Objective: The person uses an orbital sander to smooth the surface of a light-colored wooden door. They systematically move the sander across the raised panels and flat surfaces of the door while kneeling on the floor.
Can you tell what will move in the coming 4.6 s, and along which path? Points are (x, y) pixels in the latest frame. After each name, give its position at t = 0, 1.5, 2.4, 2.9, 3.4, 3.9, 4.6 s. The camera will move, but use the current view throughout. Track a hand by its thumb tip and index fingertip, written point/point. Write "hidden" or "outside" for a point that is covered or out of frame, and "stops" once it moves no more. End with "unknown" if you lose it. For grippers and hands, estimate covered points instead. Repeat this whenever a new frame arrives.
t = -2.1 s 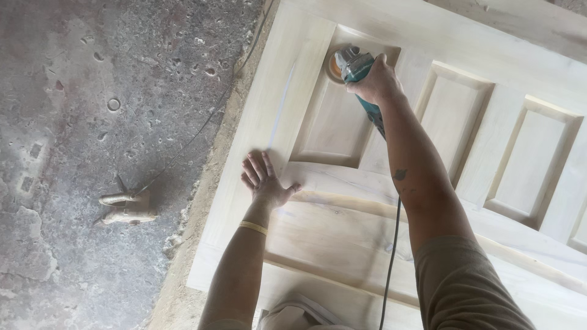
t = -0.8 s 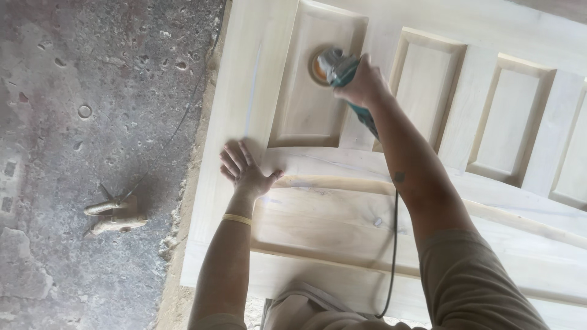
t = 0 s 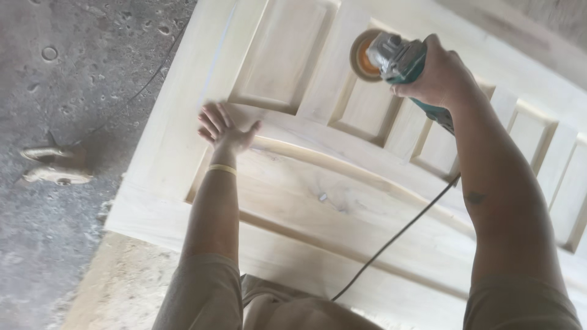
teal corded disc sander: (408, 70) (365, 33) (347, 110) (355, 95) (350, 91) (342, 93) (374, 27)
left hand: (260, 122)/(215, 105) (290, 146)/(238, 121) (291, 145)/(238, 119) (292, 145)/(238, 120) (291, 150)/(240, 121) stops
right hand: (393, 97)/(422, 57) (354, 41)/(383, 15) (345, 129)/(362, 94) (345, 112)/(368, 83) (337, 104)/(365, 76) (334, 107)/(355, 77) (361, 29)/(394, 8)

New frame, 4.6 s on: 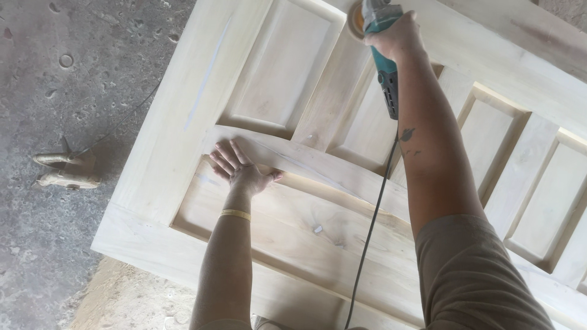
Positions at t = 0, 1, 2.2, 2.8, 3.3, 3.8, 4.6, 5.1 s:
teal corded disc sander: (383, 39) (334, 146) (358, 183) (462, 275) (508, 303) outside (395, 151) (391, 144)
left hand: (282, 175)/(227, 141) (270, 152)/(231, 136) (266, 149)/(230, 135) outside/(427, 327) outside (349, 204)/(316, 178) (341, 198)/(310, 178) (341, 199)/(310, 178)
right hand: (367, 41)/(408, 17) (329, 167)/(348, 131) (343, 197)/(365, 167) (473, 270)/(458, 246) (513, 312)/(499, 276) outside (394, 173)/(408, 136) (391, 164)/(404, 127)

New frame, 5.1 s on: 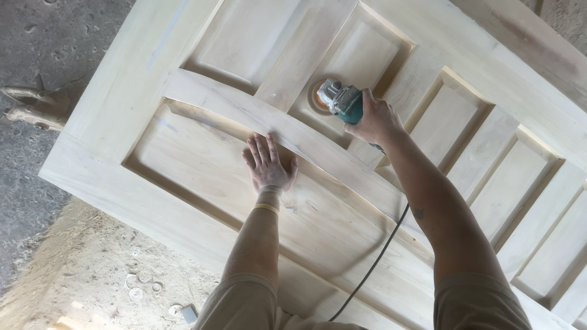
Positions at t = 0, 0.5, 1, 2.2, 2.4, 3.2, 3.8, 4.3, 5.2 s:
teal corded disc sander: (349, 108) (344, 120) (365, 91) (394, 76) (377, 104) (363, 129) (356, 127) (360, 111) (372, 57)
right hand: (346, 129)/(364, 93) (342, 142)/(361, 104) (357, 110)/(384, 79) (380, 93)/(414, 67) (369, 123)/(396, 95) (359, 148)/(381, 118) (351, 145)/(375, 113) (352, 130)/(382, 98) (362, 74)/(395, 46)

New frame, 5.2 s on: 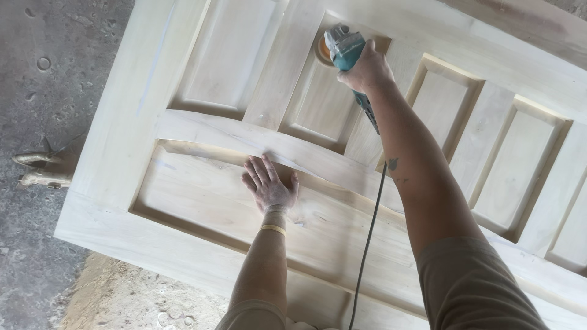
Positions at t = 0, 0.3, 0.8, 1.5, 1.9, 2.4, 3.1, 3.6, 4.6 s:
teal corded disc sander: (349, 60) (369, 59) (364, 93) (368, 88) (368, 61) (345, 101) (375, 66) (347, 129) (354, 104)
right hand: (343, 78)/(370, 45) (360, 77)/(392, 44) (358, 113)/(382, 85) (359, 103)/(387, 76) (359, 77)/(389, 46) (343, 121)/(363, 86) (362, 87)/(390, 57) (346, 150)/(364, 116) (350, 124)/(373, 91)

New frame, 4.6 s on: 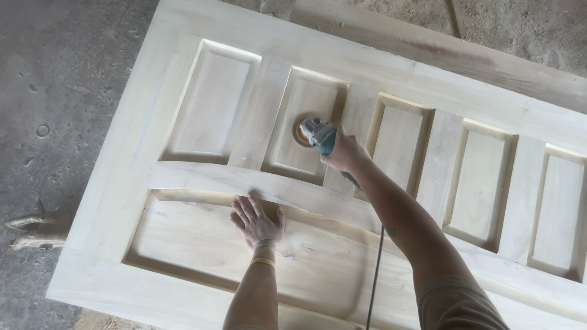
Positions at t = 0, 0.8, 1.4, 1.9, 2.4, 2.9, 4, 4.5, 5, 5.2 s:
teal corded disc sander: (325, 141) (333, 124) (315, 144) (321, 100) (336, 129) (330, 166) (318, 108) (340, 114) (330, 173) (365, 192)
right hand: (324, 159)/(340, 129) (328, 138)/(347, 112) (315, 166)/(328, 134) (315, 117)/(338, 86) (331, 145)/(350, 120) (328, 183)/(344, 156) (314, 124)/(336, 94) (332, 129)/(352, 105) (327, 191)/(341, 166) (354, 204)/(373, 178)

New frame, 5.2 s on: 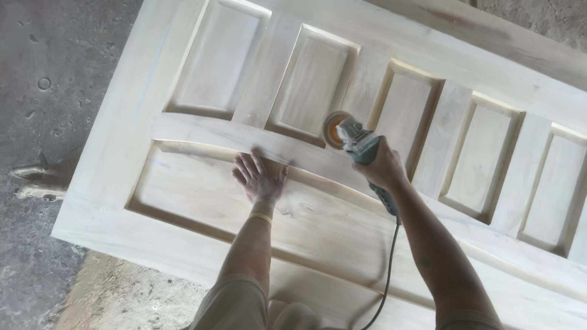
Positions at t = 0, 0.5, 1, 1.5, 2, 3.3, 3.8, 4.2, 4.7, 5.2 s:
teal corded disc sander: (366, 154) (370, 159) (362, 137) (381, 75) (390, 87) (389, 68) (361, 120) (372, 140) (394, 65) (363, 116)
left hand: (288, 168)/(249, 152) (308, 159)/(258, 158) (296, 155)/(255, 159) (296, 158)/(254, 161) (296, 157)/(253, 160) (295, 157)/(254, 161) (294, 156)/(254, 159) (297, 155)/(254, 159) (298, 155)/(253, 160) (296, 150)/(256, 157)
right hand: (355, 165)/(375, 141) (361, 175)/(380, 152) (358, 155)/(374, 128) (372, 86)/(398, 67) (379, 100)/(405, 80) (379, 77)/(407, 60) (358, 137)/(377, 109) (369, 158)/(384, 135) (384, 75)/(413, 56) (362, 135)/(378, 106)

